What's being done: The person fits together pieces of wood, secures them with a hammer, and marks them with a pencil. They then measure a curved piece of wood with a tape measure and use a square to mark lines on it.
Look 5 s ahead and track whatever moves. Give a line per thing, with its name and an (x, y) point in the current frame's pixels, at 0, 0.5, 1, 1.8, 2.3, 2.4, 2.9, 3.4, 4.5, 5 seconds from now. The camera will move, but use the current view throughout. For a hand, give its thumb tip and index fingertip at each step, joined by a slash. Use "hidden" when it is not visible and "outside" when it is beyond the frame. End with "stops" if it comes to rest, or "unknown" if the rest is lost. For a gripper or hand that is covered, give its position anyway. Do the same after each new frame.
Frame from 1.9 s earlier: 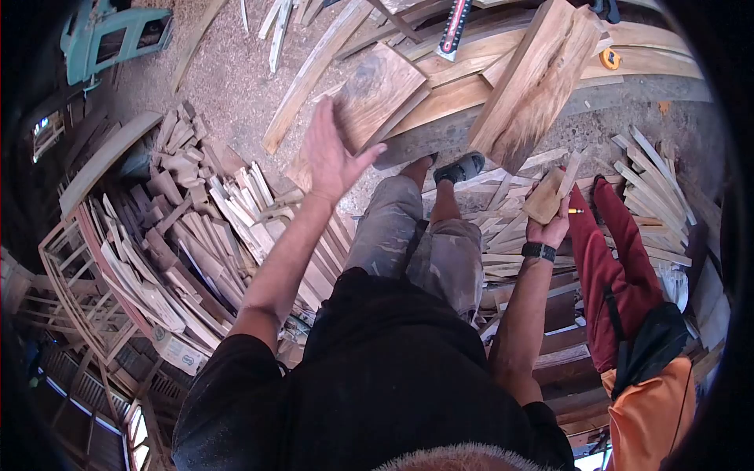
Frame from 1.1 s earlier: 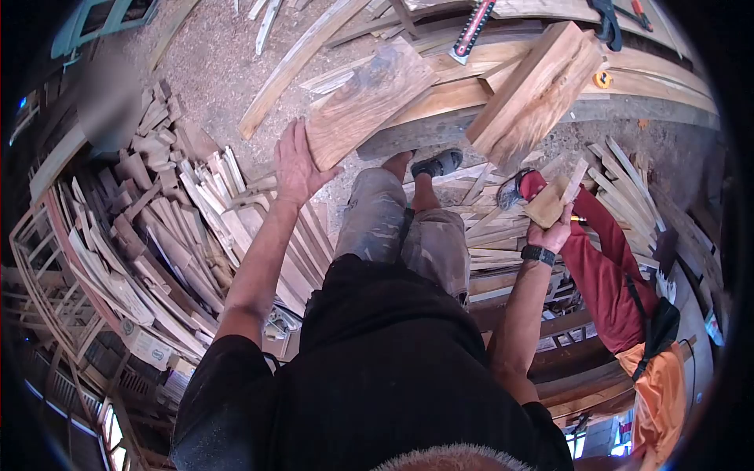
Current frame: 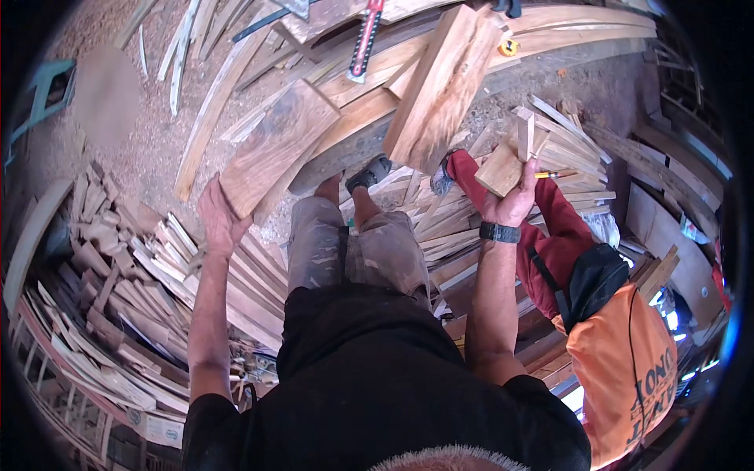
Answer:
light reddish wooden plank: (434, 82) (434, 82) (434, 76) (430, 98) (437, 111) (437, 111) (442, 115) (447, 118) (448, 123) (450, 129)
cross-shaped wooden marking gauge: (509, 162) (506, 150) (487, 131) (468, 144) (453, 157) (452, 158) (456, 159) (505, 121) (524, 98) (527, 121)
yellow pencil: (544, 175) (539, 171) (520, 143) (498, 141) (479, 149) (477, 149) (480, 150) (527, 136) hidden hidden
left hand: (251, 208)/(217, 170) (271, 190)/(229, 149) (421, 138)/(395, 108) (420, 169)/(380, 132) (419, 182)/(375, 139) (419, 183)/(376, 139) unknown
right hand: (538, 160)/(535, 141) (529, 152)/(517, 134) (513, 128)/(494, 113) (485, 134)/(480, 122) (468, 145)/(462, 131) (468, 144)/(462, 131) (471, 146)/(463, 134) (527, 126)/(512, 109) (545, 101)/(530, 82) (547, 127)/(530, 107)

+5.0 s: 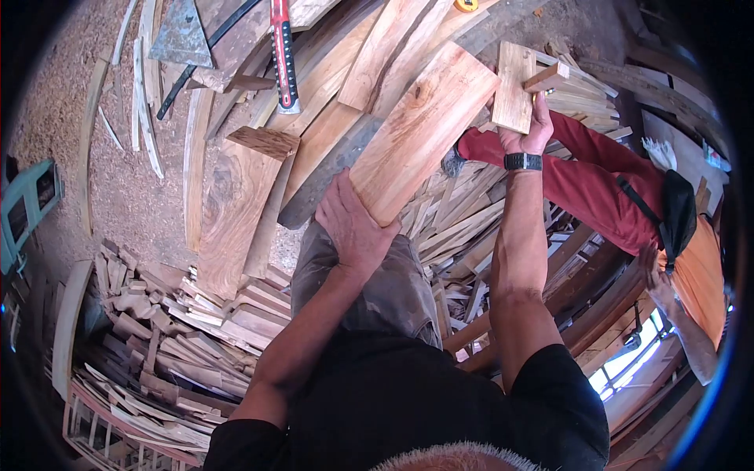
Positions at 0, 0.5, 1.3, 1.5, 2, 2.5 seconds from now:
light reddish wooden plank: (422, 130) (458, 133) (417, 98) (416, 95) (404, 60) (378, 22)
cross-shaped wooden marking gauge: (516, 86) (528, 165) (472, 157) (473, 155) (461, 154) (461, 132)
left hand: (393, 210)/(345, 164) (369, 166)/(380, 83) (328, 51)/(411, 18) (333, 45)/(417, 18) outside outside
right hand: (542, 89)/(516, 66) (550, 181)/(538, 152) (494, 166)/(474, 144) (493, 162)/(472, 143) (486, 165)/(460, 136) (492, 142)/(457, 107)

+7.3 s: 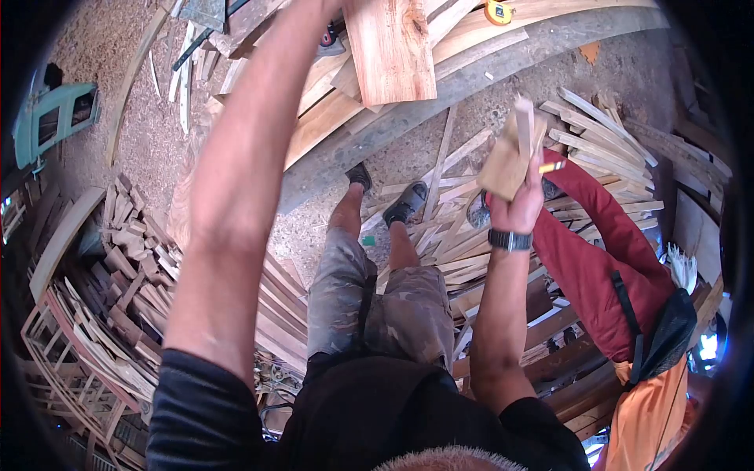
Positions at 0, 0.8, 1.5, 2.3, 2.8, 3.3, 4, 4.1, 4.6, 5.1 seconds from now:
cross-shaped wooden marking gauge: hidden (406, 192) (349, 185) (343, 247) (349, 249) (355, 253) (360, 272) (361, 271) (339, 263) (313, 230)
yellow pencil: hidden (426, 203) (415, 193) outside (272, 25) (256, 97) (362, 207) (365, 205) (363, 176) (334, 108)
claw hammer with red and black handle: (329, 38) (329, 38) (329, 38) hidden hidden (196, 82) (333, 182) (337, 179) (345, 167) (307, 95)

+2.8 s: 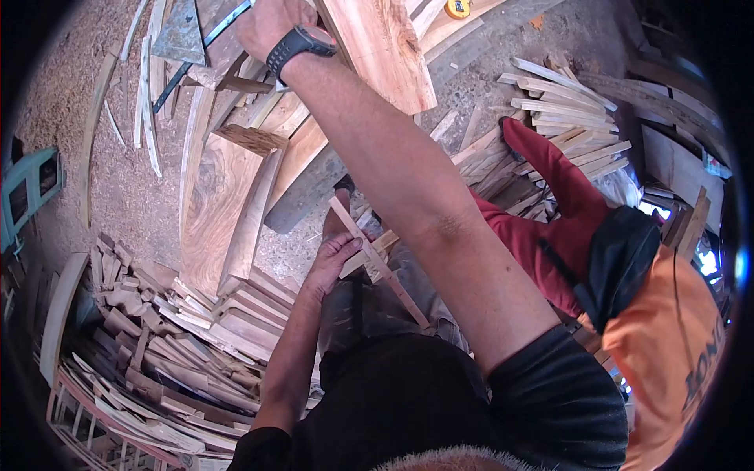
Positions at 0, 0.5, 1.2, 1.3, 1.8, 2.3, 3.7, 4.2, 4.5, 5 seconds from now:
cross-shaped wooden marking gauge: (369, 251) (375, 253) (388, 268) (388, 267) (368, 265) (348, 240) (279, 70) (288, 64) (280, 65) (278, 67)
yellow pencil: (269, 51) (282, 126) (379, 210) (381, 207) (380, 182) (356, 127) (421, 98) (345, 85) (325, 98) (335, 98)
claw hammer with red and black handle: hidden (229, 118) (350, 193) (352, 190) (361, 179) (324, 121) (381, 69) (321, 85) (305, 87) (312, 87)
left hand: (358, 238)/(368, 234) (361, 239)/(368, 237) (377, 251)/(384, 245) (378, 250)/(384, 244) (349, 230)/(378, 225) (315, 215)/(367, 202) (238, 87)/(301, 56) (272, 75)/(303, 49) (275, 83)/(304, 59) (277, 68)/(307, 51)
right hand: (253, 11)/outside (277, 153)/(276, 124) (368, 232)/(380, 202) (368, 231)/(382, 204) (358, 224)/(365, 208) (328, 180)/(331, 151) (376, 104)/(387, 83) (319, 91)/(324, 53) (308, 104)/(317, 63) (313, 101)/(323, 60)

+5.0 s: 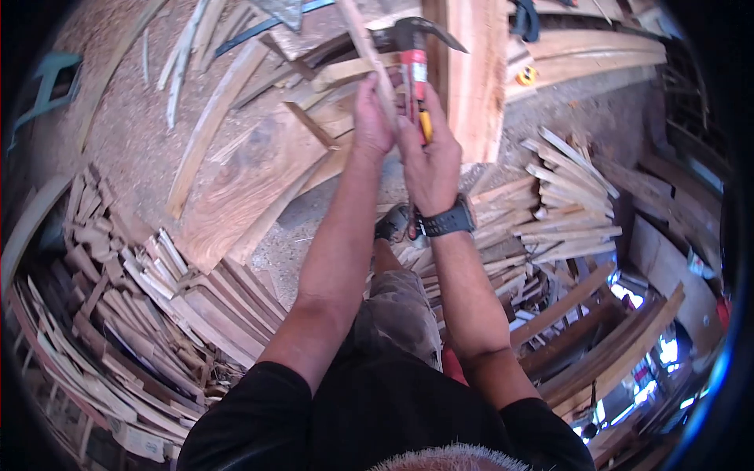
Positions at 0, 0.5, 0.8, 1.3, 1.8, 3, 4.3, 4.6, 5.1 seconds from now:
cross-shaped wooden marking gauge: (368, 67) (365, 68) (360, 68) (356, 60) (358, 64) (357, 64) (384, 70) stops
yellow pencil: (425, 124) (422, 111) (410, 113) (405, 113) (402, 114) (386, 109) (487, 142) (481, 144) (481, 144)
claw hammer with red and black handle: (416, 106) (415, 97) (404, 95) (398, 95) (399, 93) (386, 88) (478, 114) stops
left hand: (367, 68)/(399, 65) (361, 62)/(393, 76) (358, 63)/(390, 79) (349, 58)/(385, 73) (346, 59)/(380, 70) (352, 56)/(385, 72) (405, 75)/(394, 79) stops
right hand: (405, 118)/(427, 84) (400, 105)/(422, 71) (399, 108)/(421, 72) (398, 111)/(420, 75) (390, 108)/(411, 70) (381, 107)/(393, 67) (454, 122)/(487, 93) stops

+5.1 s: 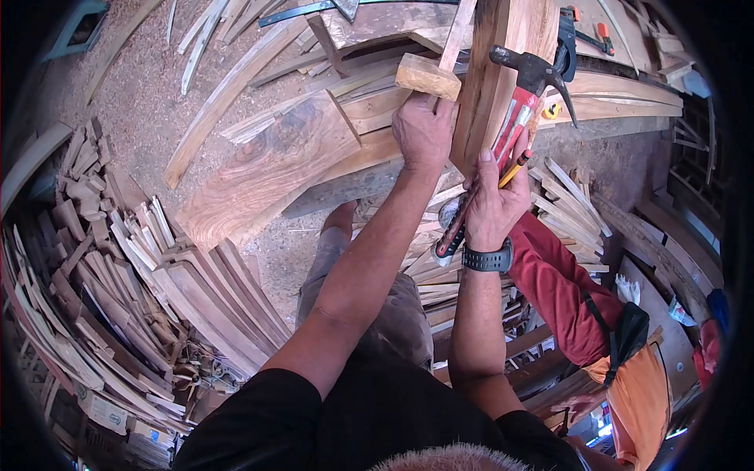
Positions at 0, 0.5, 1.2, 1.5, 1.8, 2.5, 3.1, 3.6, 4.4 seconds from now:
cross-shaped wooden marking gauge: (431, 78) (416, 65) (408, 65) (409, 65) (414, 97) (401, 137) (427, 165) (494, 250) (513, 232)
yellow pencil: (512, 172) (484, 153) (440, 131) (465, 124) (496, 43) outside (504, 251) (506, 264) (524, 261)
claw hammer with red and black handle: (507, 141) (475, 130) (439, 112) (460, 103) (484, 58) (388, 37) (420, 25) stops
left hand: (453, 85)/(439, 92) (422, 62)/(436, 82) (409, 57)/(430, 83) (411, 57)/(431, 82) (414, 91)/(439, 119) (405, 130)/(427, 149) (417, 169)/(435, 202) (497, 257)/(474, 273) (522, 239)/(493, 253)
right hand: (487, 149)/(521, 125) (461, 137)/(492, 110) (431, 119)/(456, 85) (450, 111)/(477, 77) (478, 51)/(495, 14) outside (508, 229)/(525, 197) (498, 263)/(528, 225) (513, 250)/(556, 237)

